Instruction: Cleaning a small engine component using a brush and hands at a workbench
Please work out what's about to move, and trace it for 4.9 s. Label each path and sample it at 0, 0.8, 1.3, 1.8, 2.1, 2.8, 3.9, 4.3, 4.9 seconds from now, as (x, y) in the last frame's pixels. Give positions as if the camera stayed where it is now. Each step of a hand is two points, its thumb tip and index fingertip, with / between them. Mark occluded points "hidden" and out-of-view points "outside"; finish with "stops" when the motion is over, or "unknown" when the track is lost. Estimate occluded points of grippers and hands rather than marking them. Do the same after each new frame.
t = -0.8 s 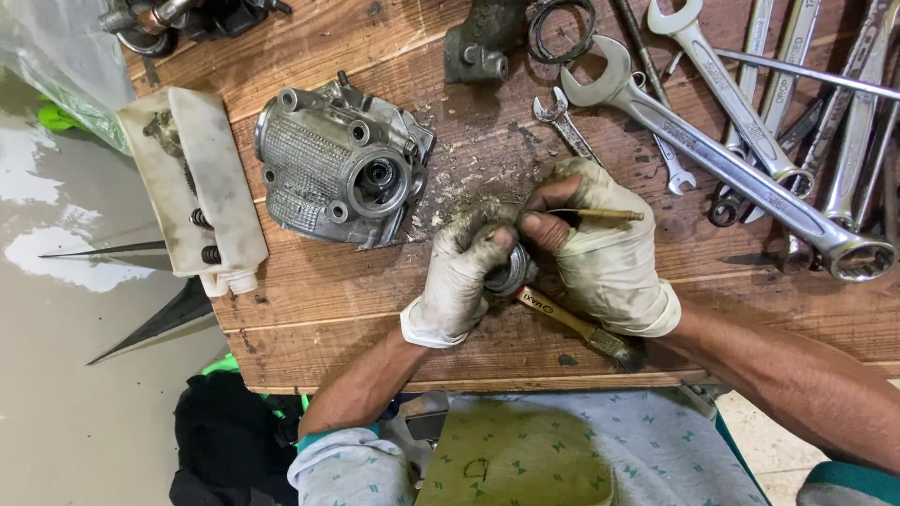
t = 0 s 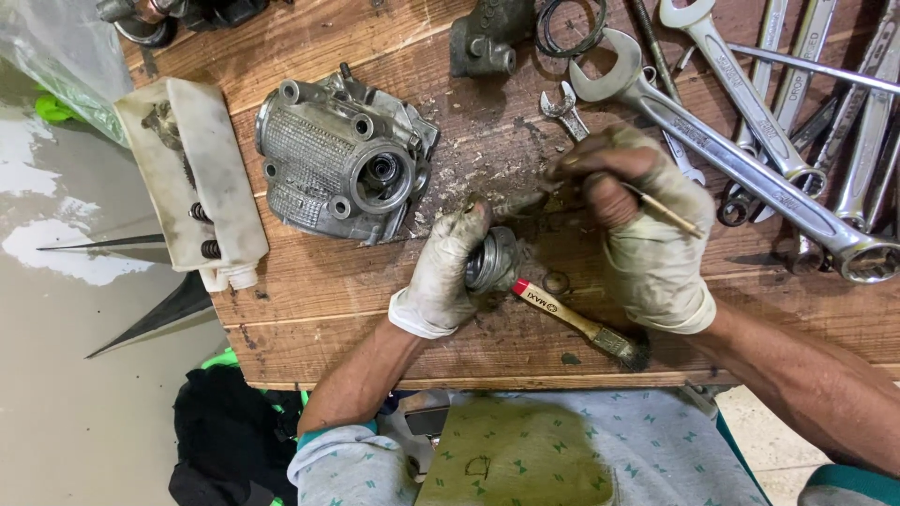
small metal piston: (491, 260) (498, 246) (505, 229) (506, 234) stops
thin brass-handled pick tool: (644, 198) (601, 171) (591, 177) (584, 192) (581, 212) (584, 188) (584, 209) (585, 211) (591, 199)
left hand: (485, 207)/(481, 261) (508, 201)/(495, 227) (522, 184)/(511, 195) (524, 181)/(521, 186) (524, 184)/(524, 189) (529, 186)/(518, 192) (530, 188)/(541, 179) (529, 189)/(531, 187) (528, 187)/(525, 194)
right hand: (590, 181)/(582, 166) (540, 186)/(566, 169) (532, 191)/(560, 186) (535, 199)/(562, 194) (530, 220)/(556, 218) (536, 204)/(563, 194) (533, 219)/(558, 214) (535, 218)/(561, 212) (540, 210)/(574, 204)

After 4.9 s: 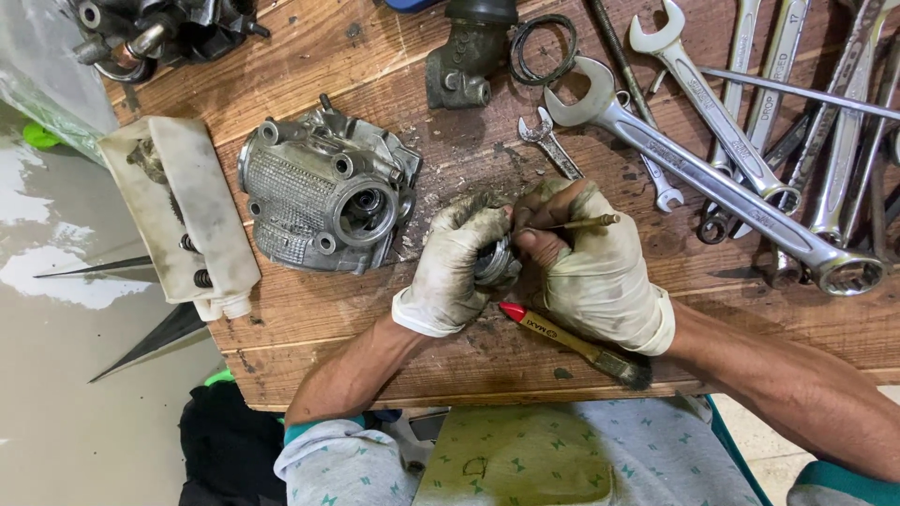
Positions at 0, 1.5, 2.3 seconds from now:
right hand: (521, 236)/(553, 231) (532, 258)/(523, 254) (510, 229)/(525, 231)

